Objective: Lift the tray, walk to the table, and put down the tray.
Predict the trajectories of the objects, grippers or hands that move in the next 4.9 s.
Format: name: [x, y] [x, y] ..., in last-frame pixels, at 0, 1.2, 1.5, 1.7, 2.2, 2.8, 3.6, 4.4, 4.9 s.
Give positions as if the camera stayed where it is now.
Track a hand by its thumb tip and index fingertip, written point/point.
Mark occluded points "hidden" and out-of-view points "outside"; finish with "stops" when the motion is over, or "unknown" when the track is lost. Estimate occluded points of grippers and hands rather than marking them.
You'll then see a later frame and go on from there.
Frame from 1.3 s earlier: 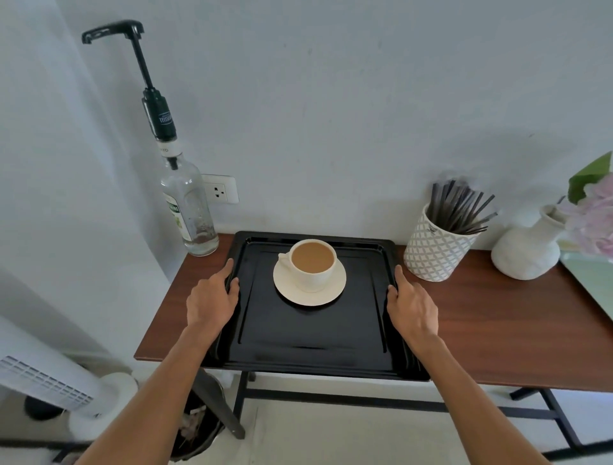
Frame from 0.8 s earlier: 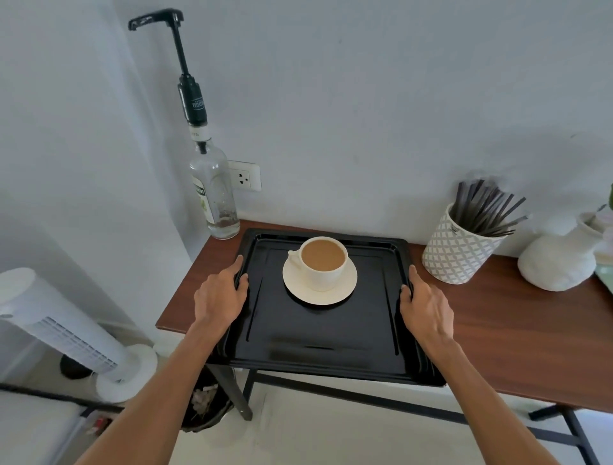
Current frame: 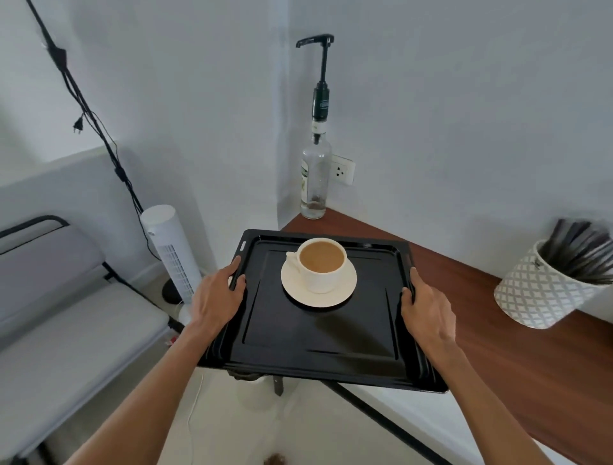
black tray with coffee cup and saucer: [322, 307] outside outside outside outside outside outside outside outside
left hand: [242, 273]/[237, 255] outside outside outside outside outside outside outside outside
right hand: [409, 288]/[416, 266] [110, 290]/[110, 266] outside/[1, 289] outside outside outside outside outside outside

